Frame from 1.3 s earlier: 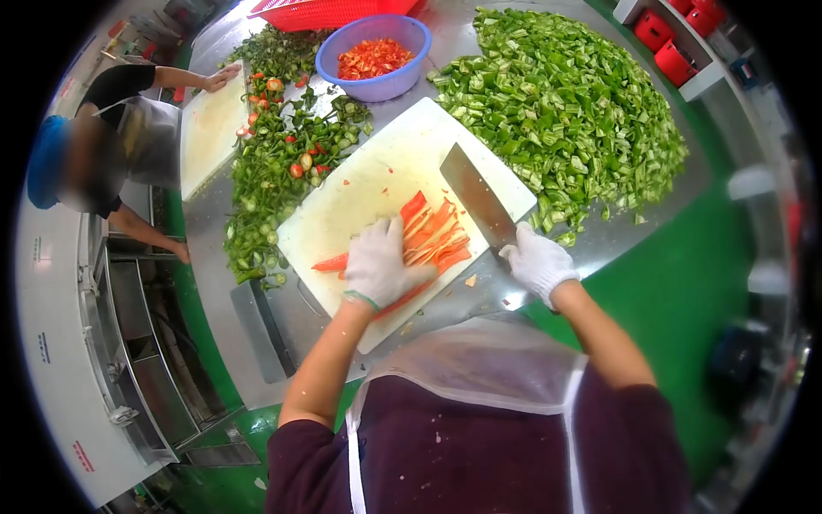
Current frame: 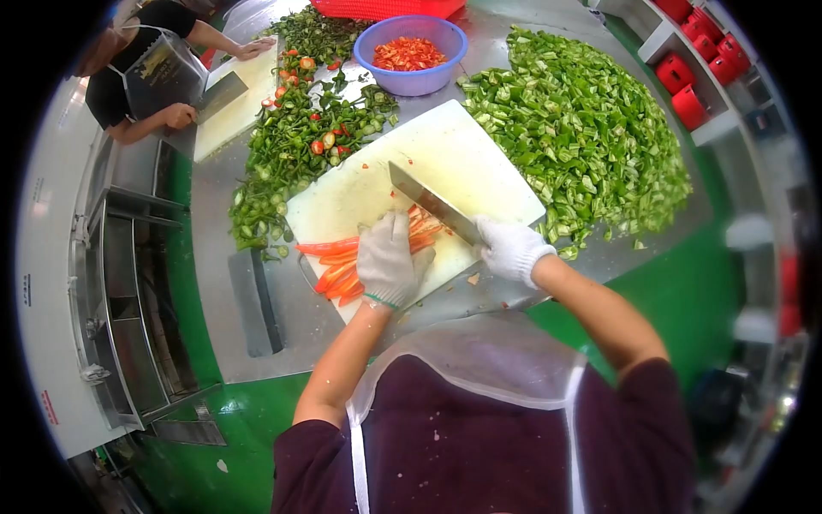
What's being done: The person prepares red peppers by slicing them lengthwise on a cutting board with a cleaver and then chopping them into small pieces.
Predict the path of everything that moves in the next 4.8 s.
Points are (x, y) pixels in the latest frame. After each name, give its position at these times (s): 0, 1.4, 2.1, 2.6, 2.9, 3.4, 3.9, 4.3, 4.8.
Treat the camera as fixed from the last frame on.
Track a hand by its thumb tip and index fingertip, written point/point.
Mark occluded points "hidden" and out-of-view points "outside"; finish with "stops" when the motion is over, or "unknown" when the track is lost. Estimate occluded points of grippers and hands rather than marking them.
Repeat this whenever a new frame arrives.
steel cleaver: (434, 204) (399, 186) (407, 216) (393, 207) (448, 193) (420, 208) (420, 205) (424, 204) (441, 193)
left hand: (424, 249)/(402, 213) (411, 232)/(403, 226) (408, 231)/(402, 226) (412, 256)/(383, 222) (419, 251)/(397, 218) (416, 252)/(394, 221) (402, 237)/(393, 232) (394, 240)/(392, 245) (396, 241)/(390, 238)
right hand: (481, 247)/(484, 235) (451, 221)/(456, 217) (465, 241)/(465, 238) (454, 233)/(453, 229) (495, 225)/(495, 215) (473, 252)/(469, 243) (469, 250)/(472, 237) (469, 248)/(467, 226) (485, 244)/(478, 219)

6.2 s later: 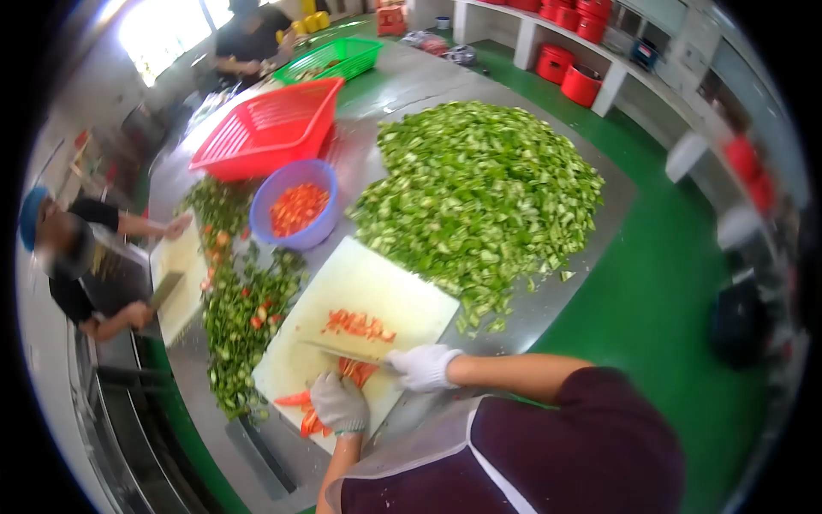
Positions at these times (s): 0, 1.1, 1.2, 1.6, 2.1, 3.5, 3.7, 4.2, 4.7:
steel cleaver: (347, 353) (359, 354) (354, 365) (345, 364) (345, 367) (338, 373) (325, 355) (324, 363) (348, 345)
left hand: (345, 380)/(342, 381) (344, 380)/(336, 378) (346, 378)/(338, 377) (346, 379)/(339, 372) (346, 377)/(340, 372) (348, 377)/(340, 375) (344, 376)/(336, 371) (341, 378)/(335, 373) (357, 407)/(327, 384)
right hand: (402, 382)/(394, 363) (410, 381)/(413, 368) (409, 390)/(409, 376) (405, 380)/(402, 372) (406, 385)/(406, 375) (398, 385)/(398, 379) (376, 371)/(381, 365) (369, 368)/(378, 369) (397, 362)/(399, 352)

